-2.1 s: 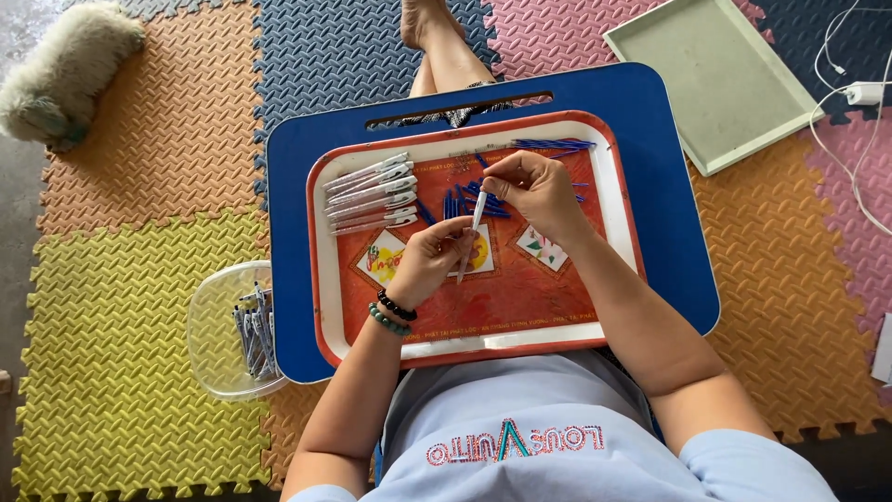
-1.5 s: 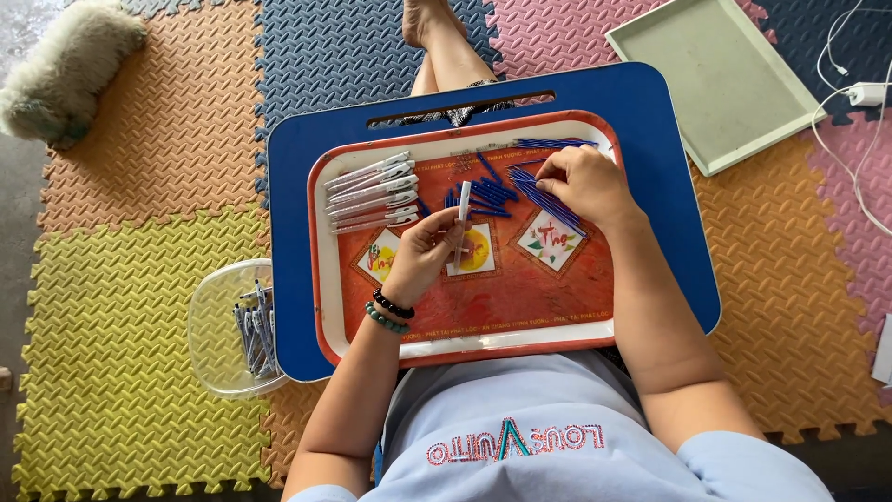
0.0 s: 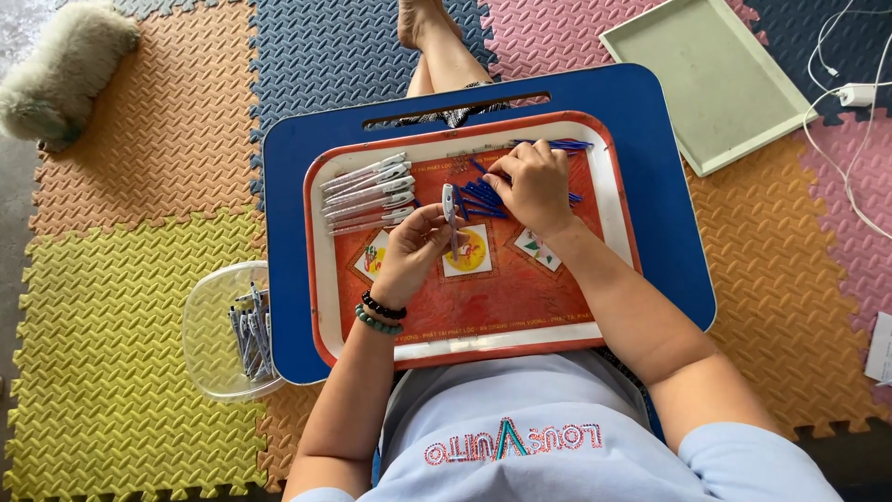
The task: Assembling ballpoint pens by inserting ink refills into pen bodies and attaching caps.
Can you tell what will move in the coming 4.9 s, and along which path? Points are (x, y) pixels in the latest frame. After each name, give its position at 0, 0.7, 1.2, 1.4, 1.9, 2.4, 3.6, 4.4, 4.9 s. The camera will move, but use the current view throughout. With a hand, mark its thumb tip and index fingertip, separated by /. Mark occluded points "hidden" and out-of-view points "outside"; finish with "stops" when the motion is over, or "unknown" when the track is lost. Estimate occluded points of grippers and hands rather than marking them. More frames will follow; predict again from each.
white and clear pen body: (450, 219) (455, 226) (467, 237) (467, 238) (467, 238) (468, 239) (467, 238) (453, 219) (256, 245)
short blue pen plunger: hidden (477, 176) (494, 184) (494, 185) (492, 189) (491, 192) (488, 196) (462, 173) (233, 200)
left hand: (445, 227)/(449, 207) (451, 226)/(454, 206) (462, 241)/(467, 223) (462, 243)/(468, 224) (461, 240)/(467, 222) (461, 241)/(466, 223) (461, 240)/(467, 224) (446, 224)/(449, 208) (259, 247)/(250, 232)
right hand: (489, 177)/(495, 174) (493, 170)/(492, 171) (500, 167)/(502, 163) (501, 170)/(499, 163) (497, 178)/(494, 177) (495, 180)/(492, 183) (489, 190)/(485, 193) (502, 153)/(501, 148) (493, 158)/(497, 154)

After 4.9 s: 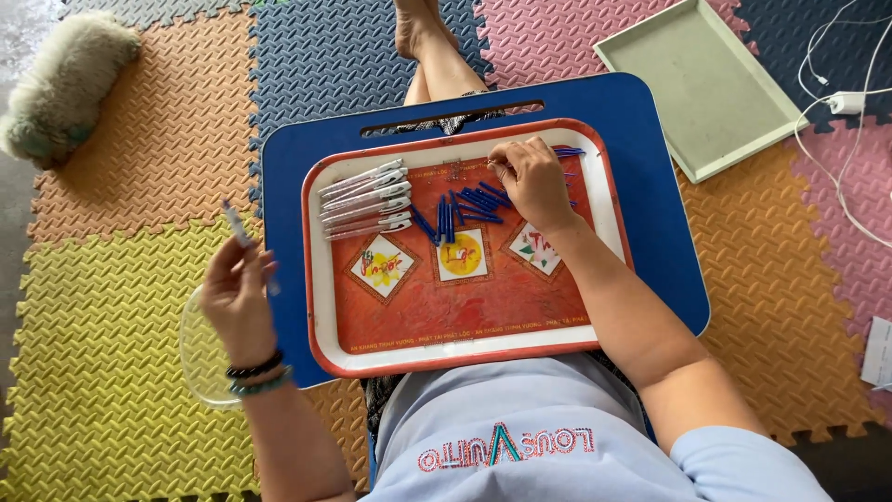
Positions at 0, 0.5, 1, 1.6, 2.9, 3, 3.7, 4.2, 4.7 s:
white and clear pen body: (369, 220) (369, 220) (378, 218) (452, 191) (467, 205) stops
left hand: (253, 254)/(244, 238) (237, 284)/(218, 267) (383, 232)/(382, 221) (448, 200)/(451, 174) (460, 214)/(469, 195) stops
right hand: (486, 163)/(490, 159) (495, 164)/(496, 160) (498, 166)/(500, 159) (462, 214)/(459, 205) (468, 216)/(479, 209) stops

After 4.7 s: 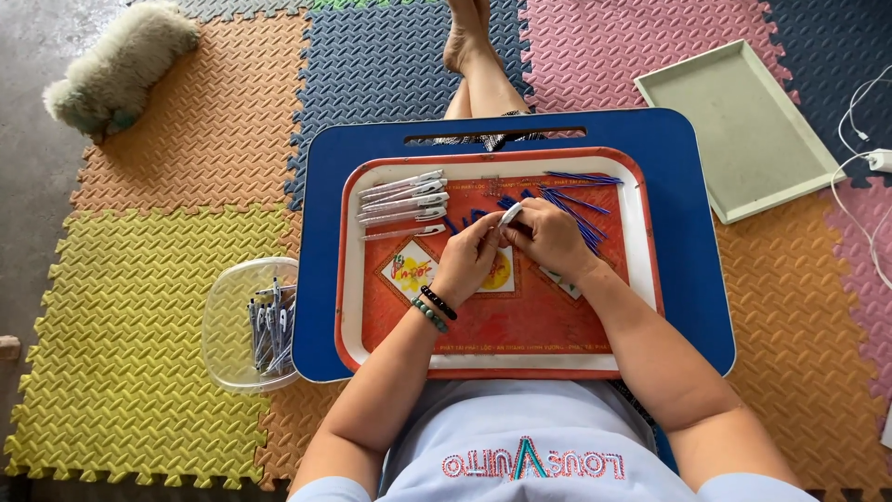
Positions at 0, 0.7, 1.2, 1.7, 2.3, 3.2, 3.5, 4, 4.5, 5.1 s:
white and clear pen body: (505, 220) (505, 221) (506, 219) (502, 222) (502, 231) (468, 213) (458, 208) (459, 214) (479, 237) (496, 244)
long blue ink refill: hidden hidden hidden hidden hidden hidden (585, 250) (576, 246) (562, 200) (534, 184)
left hand: (496, 233)/(505, 213) (494, 233)/(505, 214) (497, 233)/(506, 212) (495, 231)/(503, 214) (495, 235)/(503, 221) (462, 215)/(465, 193) (451, 207)/(431, 164) (453, 212)/(425, 165) (477, 233)/(473, 188) (491, 254)/(501, 215)
right hand: (501, 232)/(511, 228) (503, 232)/(512, 227) (501, 232)/(512, 228) (505, 225)/(507, 221) (526, 195)/(531, 191) (592, 182)/(593, 179) (576, 255)/(580, 243) (590, 245)/(591, 243) (578, 190)/(575, 186) (541, 170)/(558, 145)

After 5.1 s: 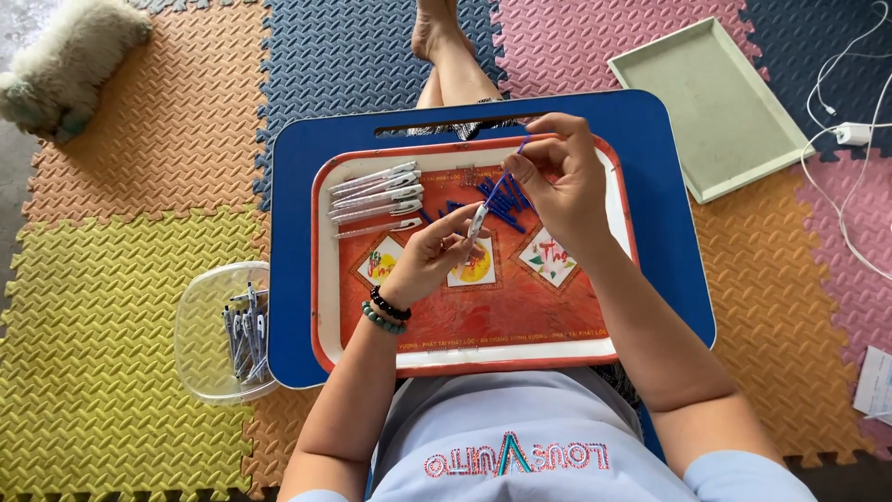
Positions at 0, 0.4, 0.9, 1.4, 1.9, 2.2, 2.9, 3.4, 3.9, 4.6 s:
white and clear pen body: (472, 233) (449, 222) (449, 227) (436, 219) (460, 253) (445, 229) (452, 237) (457, 242) (460, 241) (458, 232)
short blue pen plunger: hidden hidden (520, 207) (510, 204) (515, 201) (514, 202) (509, 206) (491, 197) (490, 201) (483, 204)
left hand: (468, 243)/(476, 202) (446, 225)/(434, 171) (447, 230)/(434, 179) (441, 225)/(426, 177) (462, 261)/(466, 244) (441, 234)/(450, 216) (449, 240)/(454, 216) (454, 246)/(460, 221) (458, 247)/(465, 224) (447, 241)/(455, 229)
right hand: (512, 155)/(528, 128) (514, 229)/(519, 220) (511, 214)/(512, 206) (521, 196)/(526, 193) (527, 190)/(533, 189) (527, 191)/(530, 191) (518, 197)/(521, 195) (507, 183)/(510, 180) (498, 185)/(503, 179) (481, 198)/(482, 198)

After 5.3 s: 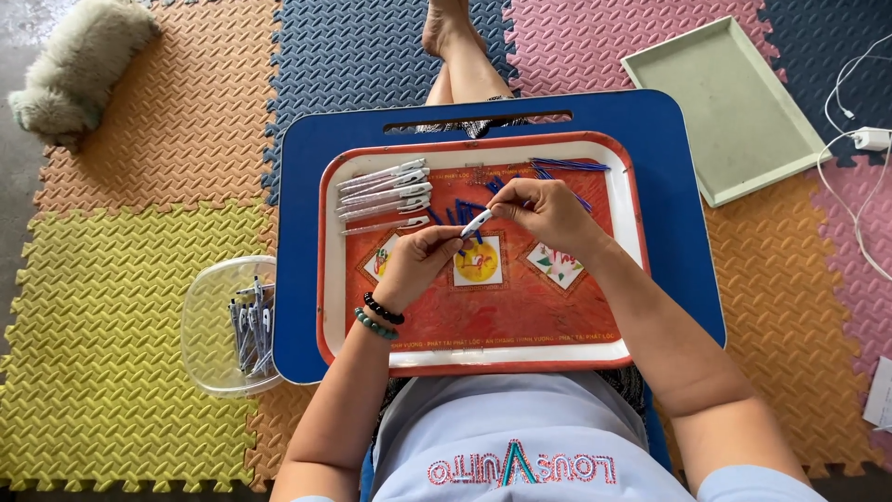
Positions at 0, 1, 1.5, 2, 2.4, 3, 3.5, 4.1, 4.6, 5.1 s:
white and clear pen body: (466, 231) (365, 222) hidden hidden hidden hidden hidden hidden hidden hidden
white and clear pen body: (386, 226) (386, 226) (386, 226) (399, 225) (474, 239) (476, 248) (472, 246) (430, 229) (464, 209) (478, 243)
long blue ink refill: hidden hidden hidden hidden hidden hidden hidden (555, 227) (548, 226) (534, 165)
left hand: (457, 242)/(464, 227) (364, 230)/(368, 214) (249, 286)/(238, 268) (396, 228)/(402, 216) (471, 247)/(477, 230) (474, 252)/(480, 237) (471, 251)/(477, 233) (427, 229)/(426, 217) (464, 214)/(466, 202) (476, 242)/(479, 229)
right hand: (490, 210)/(491, 214) (494, 173)/(500, 179) (453, 176)/(457, 174) (523, 214)/(521, 207) (501, 189)/(507, 181) (494, 207)/(499, 202) (503, 213)/(503, 206) (564, 238)/(568, 239) (553, 237)/(545, 216) (540, 157)/(550, 135)

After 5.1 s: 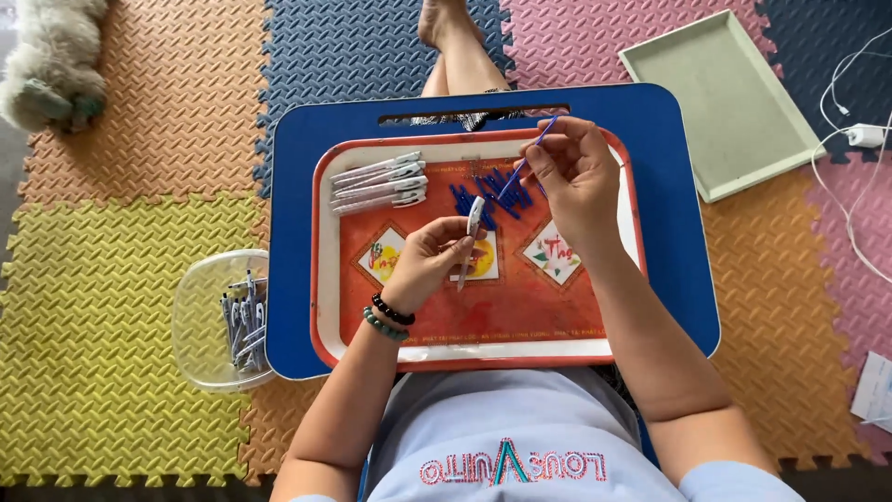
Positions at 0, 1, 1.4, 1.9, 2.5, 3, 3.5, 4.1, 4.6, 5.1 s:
white and clear pen body: (468, 240) (453, 223) (447, 220) (453, 228) (456, 231) (459, 232) (459, 233) (458, 233) (464, 243) (476, 259)
short blue pen plunger: hidden hidden hidden (505, 218) (495, 228) (507, 214) (515, 220) (519, 216) (517, 200) (497, 193)
left hand: (470, 236)/(472, 223) (452, 228)/(454, 208) (443, 222)/(445, 205) (453, 226)/(454, 210) (458, 229)/(459, 214) (460, 231)/(461, 215) (460, 232)/(461, 216) (461, 233)/(462, 217) (467, 246)/(461, 204) (476, 264)/(472, 210)
right hand: (533, 150)/(543, 126) (485, 173)/(474, 164) (518, 217)/(521, 208) (520, 226)/(519, 221) (509, 238)/(509, 223) (523, 201)/(523, 195) (514, 219)/(523, 202) (519, 213)/(523, 202) (513, 206)/(523, 187) (490, 206)/(494, 169)

